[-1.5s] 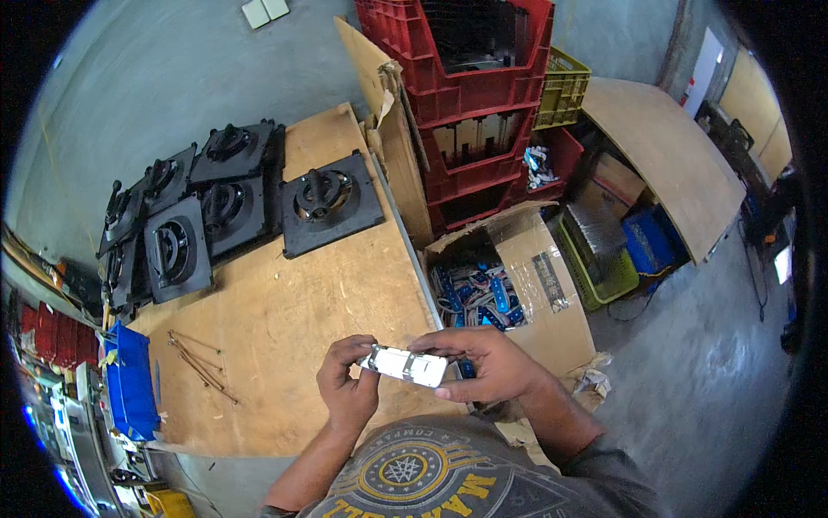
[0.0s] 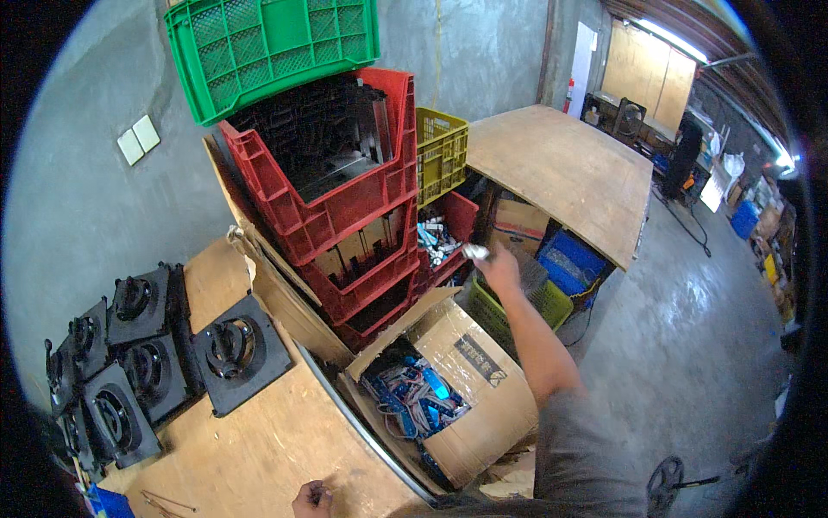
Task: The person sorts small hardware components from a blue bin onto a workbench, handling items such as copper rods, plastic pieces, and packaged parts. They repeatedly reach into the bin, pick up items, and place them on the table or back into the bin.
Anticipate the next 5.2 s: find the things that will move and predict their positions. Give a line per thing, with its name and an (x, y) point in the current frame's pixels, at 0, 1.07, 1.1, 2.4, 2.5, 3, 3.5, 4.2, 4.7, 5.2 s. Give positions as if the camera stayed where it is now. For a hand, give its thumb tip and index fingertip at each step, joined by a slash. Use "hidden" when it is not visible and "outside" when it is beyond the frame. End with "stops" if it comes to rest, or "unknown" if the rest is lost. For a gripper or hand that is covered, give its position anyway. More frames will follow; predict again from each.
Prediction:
blue plastic bin with cardboard dividers: (110, 504) (110, 504) (110, 504) (110, 504) (110, 504) (110, 504) (110, 504) outside outside outside
left hand: (329, 492)/(323, 483) outside/(299, 501) outside/(279, 511) unknown
right hand: (480, 261)/(493, 253) outside outside outside outside outside/(144, 511) unknown

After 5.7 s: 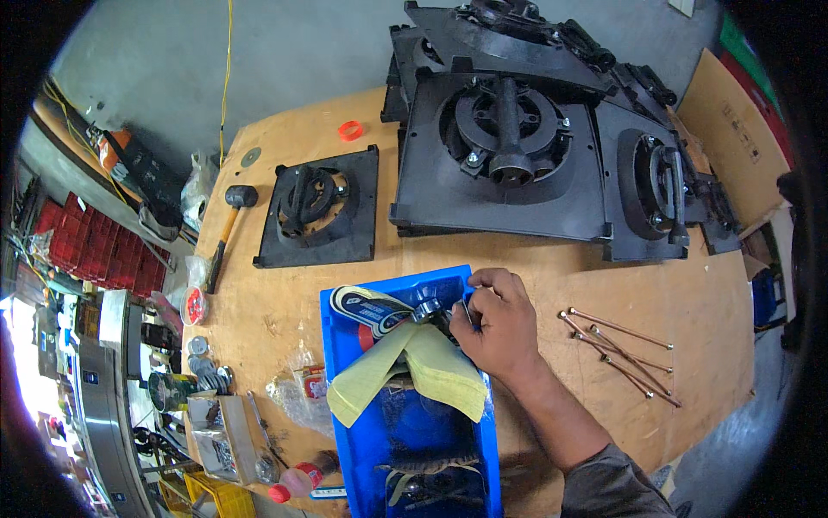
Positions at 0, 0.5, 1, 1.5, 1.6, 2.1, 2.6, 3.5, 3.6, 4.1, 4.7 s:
flat steel knife blade: (466, 315) (459, 312) (561, 370) (558, 401) (557, 407) (554, 430) stops
blue plastic bin with cardboard dividers: (411, 401) (412, 401) (419, 419) stops
folded stack of blue gas stove stickers: (370, 311) (370, 311) (370, 311) (374, 320) (379, 322) (316, 333) outside outside outside outside outside
curved stack of yellow-backed gas stove stickers: (430, 365) (430, 365) (430, 365) (430, 365) (440, 365) (436, 368) hidden outside outside outside outside
left hand: (377, 498)/(360, 469) (383, 505)/(361, 475) (361, 426)/(309, 376) (381, 301)/(362, 270) (385, 302)/(367, 271) (308, 257)/(282, 222) outside outside outside outside outside
right hand: (457, 314)/(472, 307) (453, 307)/(472, 308) (582, 320)/(586, 313) (466, 379)/(475, 331) (449, 375)/(454, 330) (456, 321)/(490, 281) outside outside outside outside outside

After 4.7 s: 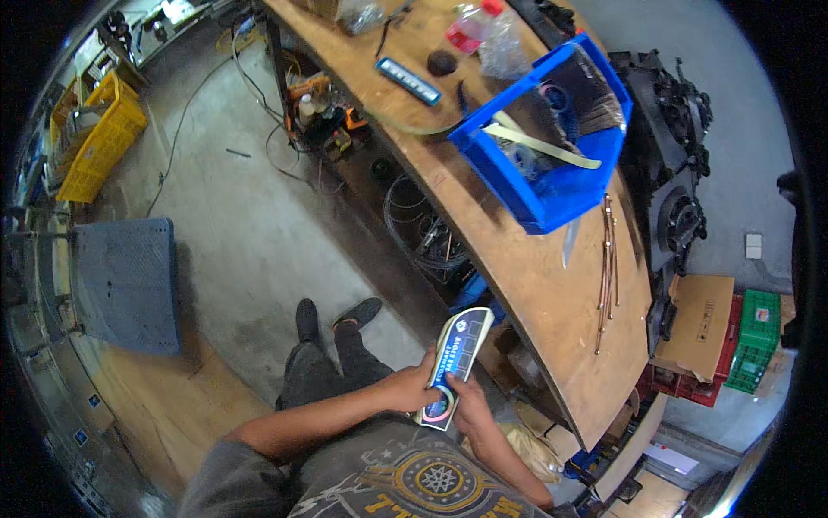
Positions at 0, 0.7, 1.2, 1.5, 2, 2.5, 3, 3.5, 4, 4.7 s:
blue plastic bin with cardboard dividers: (550, 136) (550, 136) (550, 136) (550, 136) (550, 136) (567, 137) (576, 134) (587, 131) stops
folded stack of blue gas stove stickers: (450, 366) (421, 300) (448, 247) hidden hidden hidden hidden hidden hidden hidden
curved stack of yellow-backed gas stove stickers: (455, 366) (425, 302) (452, 248) hidden hidden hidden hidden hidden hidden hidden
thin stack of blue gas stove stickers: (560, 106) (560, 106) (560, 106) (560, 106) (560, 106) (560, 106) (560, 106) (559, 142) (564, 140) (585, 120)
left hand: (440, 395)/(426, 344) (334, 400)/(323, 380) (327, 404)/(311, 393) (330, 396)/(314, 387) (402, 221)/(395, 202) (524, 162)/(528, 114) (535, 189)/(535, 123) (553, 176)/(541, 115) (544, 172)/(541, 116) (537, 175)/(533, 119)
right hand: (445, 376)/(448, 362) (421, 300)/(420, 303) (464, 232)/(458, 233) (435, 259)/(441, 257) (468, 338)/(456, 314) (579, 132)/(576, 126) (553, 155)/(546, 155) (523, 113)/(518, 105) (528, 122)/(524, 121) (575, 134)/(569, 131)

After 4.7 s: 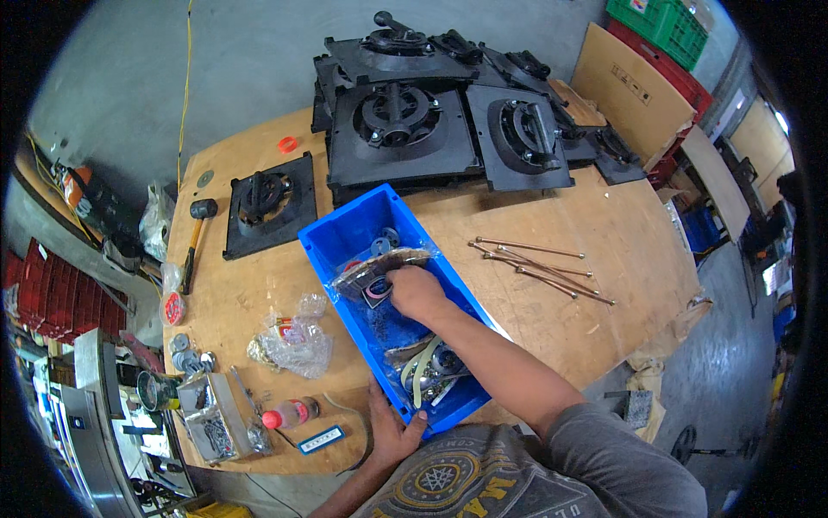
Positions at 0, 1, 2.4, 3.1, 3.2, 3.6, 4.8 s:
thin stack of blue gas stove stickers: (386, 291) (408, 319) (426, 320) (429, 319) (430, 317) hidden (432, 315)
left hand: (424, 411)/(374, 371) (396, 257)/(386, 280) (398, 277)/(393, 295) (399, 278)/(395, 295) (399, 277)/(395, 294) (379, 269)/(372, 281) (391, 278)/(387, 290)
right hand: (397, 285)/(393, 280) (412, 302)/(411, 301) (387, 315)/(389, 316) (382, 312)/(385, 314) (385, 312)/(388, 315) (375, 313)/(376, 315) (389, 327)/(388, 325)

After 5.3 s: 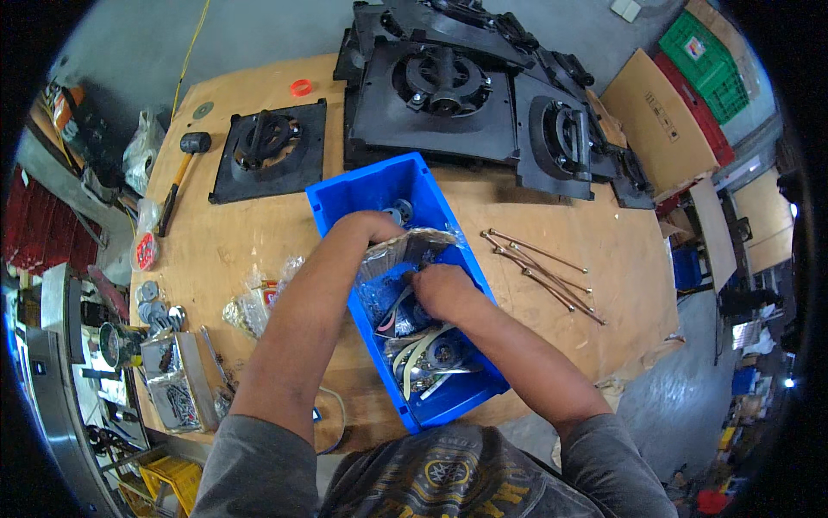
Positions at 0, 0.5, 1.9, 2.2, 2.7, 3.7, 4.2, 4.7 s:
blue plastic bin with cardboard dividers: (404, 290) (404, 290) (404, 290) (404, 290) (404, 290) (411, 299) (417, 327) (415, 318)
thin stack of blue gas stove stickers: (411, 311) (525, 283) (413, 355) hidden hidden hidden hidden hidden
left hand: (408, 253)/(394, 251) (409, 200)/(399, 192) (515, 401)/(519, 358) (506, 406)/(511, 368) (508, 410)/(516, 380) (377, 334)/(340, 293) (381, 384)/(351, 344) (426, 334)/(427, 325)
right hand: (423, 290)/(419, 285) (524, 285)/(523, 266) (416, 371)/(414, 366) (410, 343)/(411, 339) (491, 465)/(489, 462) (506, 348)/(505, 322) (501, 404)/(501, 364) (498, 399)/(502, 359)

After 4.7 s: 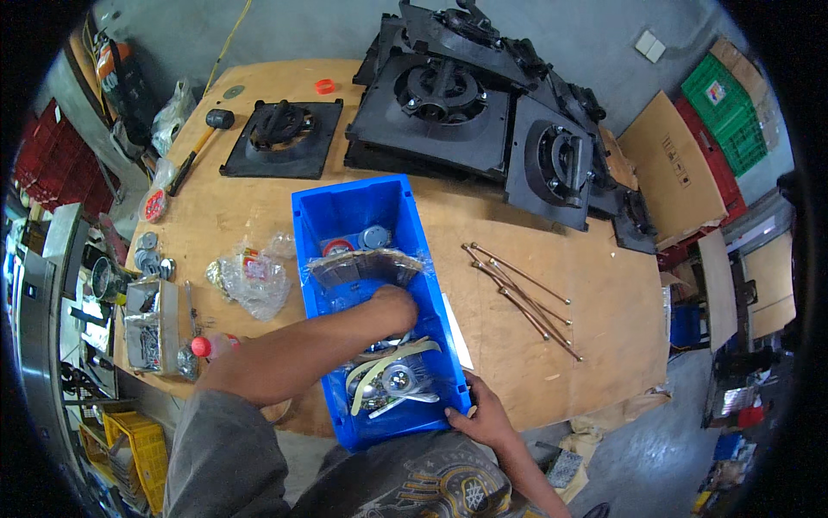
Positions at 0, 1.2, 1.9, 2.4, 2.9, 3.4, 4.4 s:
clear tape roll: hidden (428, 363) (491, 359) (485, 356) (485, 356) (485, 356) hidden
bubble wrap with a coffee sachet: (260, 277) (260, 277) (277, 283) (284, 299) (292, 301) (249, 294) (405, 370)
left hand: (390, 332)/(394, 325) (427, 353)/(428, 323) (296, 306)/(298, 292) (307, 327)/(297, 312) (303, 318)/(291, 304) (261, 325)/(248, 314) (421, 387)/(416, 382)
right hand: (446, 411)/(459, 373) (469, 394)/(482, 357) (497, 356)/(509, 340) (504, 371)/(511, 360) (500, 371)/(506, 362) (496, 364)/(500, 349) (488, 349)/(484, 332)

